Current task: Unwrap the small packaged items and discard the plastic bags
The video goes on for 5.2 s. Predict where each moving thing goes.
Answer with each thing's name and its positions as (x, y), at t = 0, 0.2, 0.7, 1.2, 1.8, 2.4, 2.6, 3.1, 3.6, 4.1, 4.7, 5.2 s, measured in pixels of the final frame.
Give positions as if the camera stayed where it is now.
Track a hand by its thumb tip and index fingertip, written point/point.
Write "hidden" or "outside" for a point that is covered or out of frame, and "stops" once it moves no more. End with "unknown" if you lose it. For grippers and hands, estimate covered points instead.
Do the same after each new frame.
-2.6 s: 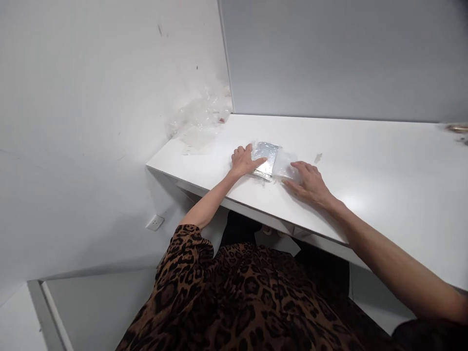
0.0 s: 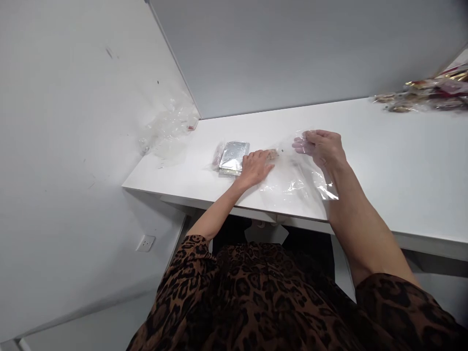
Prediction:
large clear plastic bag: (296, 175) (296, 174) (306, 162) (325, 135) (309, 104) (309, 147) (292, 155) (242, 189) (149, 122) (163, 140) stops
oblong brown wrapped trinket: (272, 155) (272, 149) (263, 140) (266, 143) (271, 147) (266, 149) (265, 149) (260, 151) (260, 151) (270, 150) (269, 143) (252, 138)
left hand: (272, 163)/(271, 154) (264, 146)/(267, 148) (262, 132)/(263, 136) (263, 141)/(266, 143) (265, 139)/(268, 139) (277, 142)/(279, 142) (271, 148)/(274, 147) (202, 186)/(208, 184) (174, 131)/(165, 130) (203, 172)/(204, 169) stops
right hand: (303, 134)/(306, 137) (314, 129)/(316, 132) (334, 109)/(334, 120) (331, 72)/(327, 89) (325, 30)/(318, 51) (343, 83)/(340, 100) (299, 150)/(296, 147) (274, 179)/(268, 171) (285, 184)/(281, 179) (270, 155)/(273, 147) (263, 144)/(273, 141) (246, 136)/(250, 134)

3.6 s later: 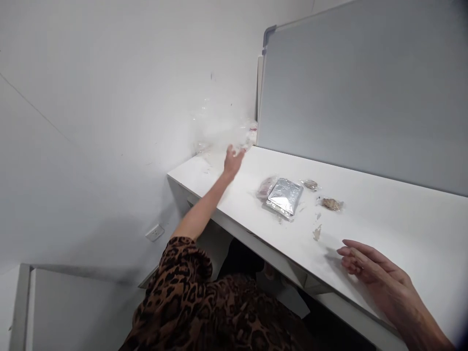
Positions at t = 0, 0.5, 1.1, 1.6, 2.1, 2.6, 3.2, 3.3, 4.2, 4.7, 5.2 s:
stack of silver foil pouches: (284, 196) (284, 196) (284, 196) (284, 196) (284, 196) (284, 196) (284, 196) (284, 196) (324, 196) (326, 190) (320, 193)
large clear plastic bag: (222, 132) (224, 151) stops
oblong brown wrapped trinket: (331, 204) (335, 205) (334, 197) (311, 183) outside outside hidden hidden hidden hidden hidden
small round wrapped trinket: (311, 184) (311, 184) (311, 184) (309, 180) outside hidden hidden hidden hidden hidden hidden
bubble wrap sheet: hidden hidden hidden hidden hidden hidden (284, 199) (284, 199) (321, 199) (317, 193) (316, 180)
small bubble-wrapped package: (265, 187) (265, 187) (265, 187) (265, 187) (265, 187) (265, 187) (265, 187) (265, 187) (276, 188) (281, 189) (281, 189)
left hand: (243, 148)/(233, 144) (250, 194)/(251, 191) (250, 194)/(250, 192) (249, 193)/(248, 191) (249, 194)/(246, 190) (251, 194)/(246, 191) (267, 195)/(261, 186) (274, 198)/(265, 185) (276, 194)/(274, 181) (333, 197)/(321, 192) (297, 174)/(309, 173)
right hand: (357, 256)/(348, 245) (330, 210)/(334, 202) (323, 194)/(338, 196) (304, 178)/(307, 177) (463, 245)/outside outside (324, 213)/(330, 210) (303, 207)/(309, 204) (326, 204)/(332, 205) (321, 206)/(337, 206) (346, 196)/(356, 194)

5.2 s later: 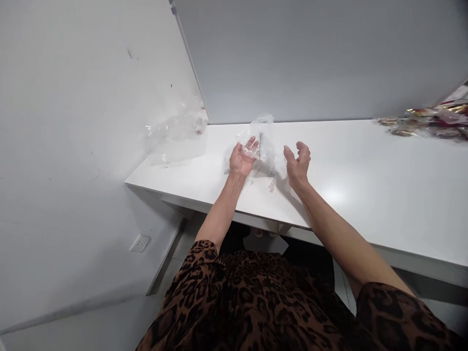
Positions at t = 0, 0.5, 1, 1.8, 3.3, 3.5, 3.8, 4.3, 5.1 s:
stack of silver foil pouches: (265, 153) (270, 161) (261, 169) (280, 178) (285, 181) (291, 177) (323, 178) (314, 189) (356, 178)
bubble wrap sheet: (258, 142) (266, 149) (261, 152) (276, 163) (276, 181) (281, 184) (307, 194) (287, 189) (295, 189)
left hand: (241, 142)/(250, 138) (246, 142)/(260, 138) (237, 150)/(248, 144) (262, 160)/(262, 162) (262, 164)/(263, 167) (270, 161)/(270, 166) (289, 161)/(290, 168) (253, 167)/(256, 170) (248, 168)/(254, 173)
right hand: (283, 148)/(293, 144) (293, 142)/(299, 148) (274, 166)/(276, 165) (289, 158)/(296, 156) (297, 211)/(294, 210) (305, 183)/(310, 173) (322, 185)/(332, 170) (314, 194)/(321, 179) (354, 191)/(368, 173)

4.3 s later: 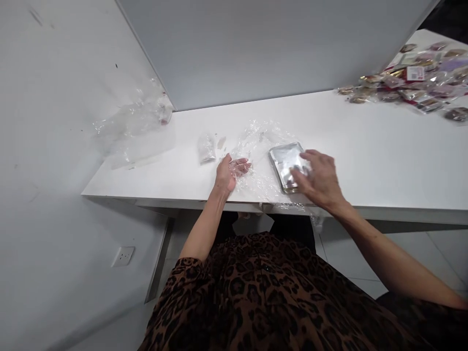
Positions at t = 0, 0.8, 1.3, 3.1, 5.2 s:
stack of silver foil pouches: (289, 166) (323, 150) (315, 137) (315, 137) (446, 68)
bubble wrap sheet: (265, 171) (274, 170) (272, 172) (80, 63) (133, 120)
left hand: (228, 153)/(232, 157) (223, 155)/(231, 160) (216, 156)/(221, 163) (79, 83)/(62, 76) (193, 178)/(192, 178)
right hand: (290, 171)/(294, 156) (323, 162)/(333, 143) (329, 138)/(343, 125) (240, 198)/(234, 186) (451, 72)/(467, 61)

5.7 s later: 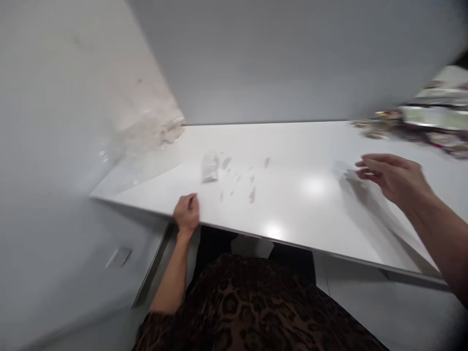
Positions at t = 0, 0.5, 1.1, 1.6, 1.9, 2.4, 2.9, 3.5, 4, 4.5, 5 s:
bubble wrap sheet: (150, 132) (150, 132) (150, 132) (150, 132) (150, 132) (150, 132) (150, 132) (150, 132) (153, 144) (162, 141) (161, 145)
small bubble-wrapped package: (211, 168) (211, 168) (211, 168) (213, 168) (163, 129) (185, 143) (205, 156) (230, 165) stops
flat pale packet in clear plastic: hidden hidden hidden hidden hidden hidden (176, 143) (176, 143) (206, 148) (226, 152) (226, 152)
small clear bag of trinkets: hidden hidden hidden hidden hidden hidden hidden (178, 131) (194, 128) (197, 132) (197, 132)
left hand: (194, 199)/(196, 197) (189, 187)/(194, 186) (186, 148)/(190, 150) (214, 179)/(208, 163) (170, 138)/(161, 126) (171, 139)/(172, 134) (196, 143)/(195, 139) (154, 149)/(143, 144) (181, 157)/(182, 150) (172, 153)/(163, 137) (135, 129)/(144, 125)
right hand: (358, 161)/(361, 159) (233, 203)/(238, 199) (224, 196)/(226, 195) (224, 197)/(224, 197) (225, 198)/(223, 199) (224, 195)/(221, 199) (224, 196)/(223, 199) (226, 197)/(224, 199) (227, 198)/(226, 198) (224, 197)/(225, 197) (224, 197)/(226, 197)

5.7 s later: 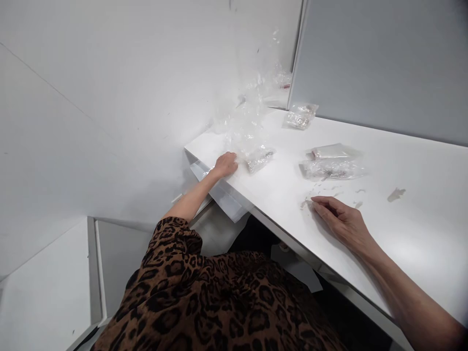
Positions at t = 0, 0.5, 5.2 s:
left hand: (238, 166)/(238, 158) (229, 193)/(237, 164) (283, 133)/(276, 118)
right hand: (315, 206)/(311, 203) (303, 203)/(299, 196) unknown

